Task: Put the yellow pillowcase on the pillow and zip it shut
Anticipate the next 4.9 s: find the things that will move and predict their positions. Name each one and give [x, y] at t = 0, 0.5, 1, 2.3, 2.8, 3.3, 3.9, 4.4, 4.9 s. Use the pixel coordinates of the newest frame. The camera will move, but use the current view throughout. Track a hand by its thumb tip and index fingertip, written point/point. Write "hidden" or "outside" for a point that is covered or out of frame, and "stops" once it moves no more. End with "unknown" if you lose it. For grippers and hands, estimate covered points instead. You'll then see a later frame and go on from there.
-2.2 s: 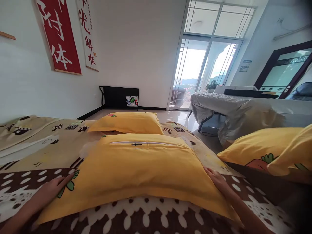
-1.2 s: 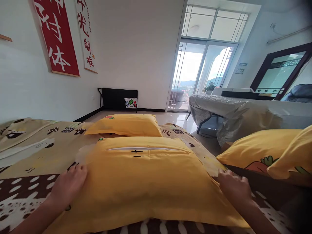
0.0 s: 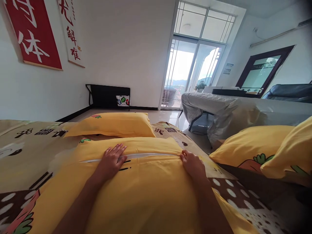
left hand: [126, 156]/[126, 147] [125, 156]/[126, 147] [129, 159]/[132, 154] [134, 169]/[139, 168] [136, 175]/[148, 166] [137, 177]/[148, 168] [137, 177]/[148, 167] [137, 176]/[148, 167] [156, 165]/[155, 167]
right hand: [182, 155]/[181, 153] [183, 154]/[178, 151] [179, 155]/[176, 156] [163, 163]/[157, 164] [175, 155]/[178, 158] [178, 159]/[178, 163] stops

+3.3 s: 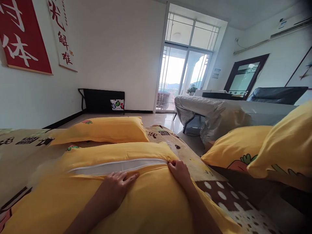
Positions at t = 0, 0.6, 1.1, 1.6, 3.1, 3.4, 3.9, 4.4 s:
left hand: [126, 186]/[138, 175] [126, 186]/[138, 174] [126, 185]/[138, 174] [145, 172]/[145, 173] [167, 163]/[167, 165] [167, 162]/[167, 164] [165, 163]/[166, 163] [165, 165]/[166, 163]

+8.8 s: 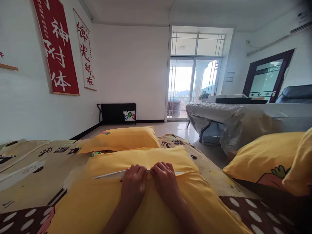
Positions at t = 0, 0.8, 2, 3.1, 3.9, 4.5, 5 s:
left hand: [144, 171]/[146, 176] [130, 174]/[129, 180] [112, 180]/[113, 188] [77, 191]/[79, 197] [78, 194]/[80, 199] [70, 194]/[68, 198] [71, 183]/[66, 191]
right hand: [153, 169]/[151, 175] [154, 173]/[152, 179] [121, 179]/[121, 185] [123, 191]/[118, 201] [125, 194]/[118, 203] [124, 197]/[117, 205] [125, 194]/[118, 203]

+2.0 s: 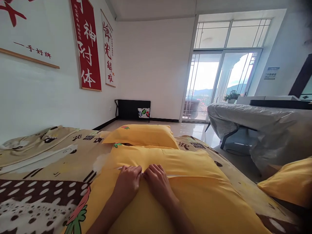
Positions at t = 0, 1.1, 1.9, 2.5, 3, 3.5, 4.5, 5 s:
pillow in yellow carrot-print pillowcase: [163, 192] [169, 187] [167, 186] stops
left hand: [139, 172]/[140, 179] [112, 176]/[113, 181] [112, 178]/[114, 183] [105, 177]/[104, 180] [106, 168]/[102, 174] [111, 186]/[115, 182] [114, 186]/[115, 184] [118, 186]/[115, 190]
right hand: [146, 173]/[146, 178] [152, 184]/[148, 192] [154, 188]/[148, 194] [153, 190]/[147, 196] [154, 188]/[149, 195] [154, 188]/[148, 195] [153, 186]/[148, 193] [151, 184]/[148, 192]

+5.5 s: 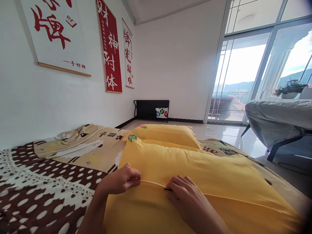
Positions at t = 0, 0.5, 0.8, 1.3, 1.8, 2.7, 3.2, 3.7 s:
pillow in yellow carrot-print pillowcase: [186, 192] [186, 193] [186, 193] [185, 193] [182, 193] [176, 197] [178, 200] [182, 201]
left hand: [139, 182]/[134, 186] [143, 175]/[133, 179] [144, 174]/[135, 177] [146, 175]/[133, 175] [149, 171]/[137, 174] [147, 162]/[138, 168] [146, 160]/[138, 166] [138, 158]/[134, 163]
right hand: [171, 189]/[170, 195] [177, 179]/[177, 188] [175, 176]/[177, 186] [173, 175]/[175, 185] [169, 174]/[174, 182] [200, 169]/[200, 166] [251, 188]/[249, 184] [254, 191]/[246, 188]

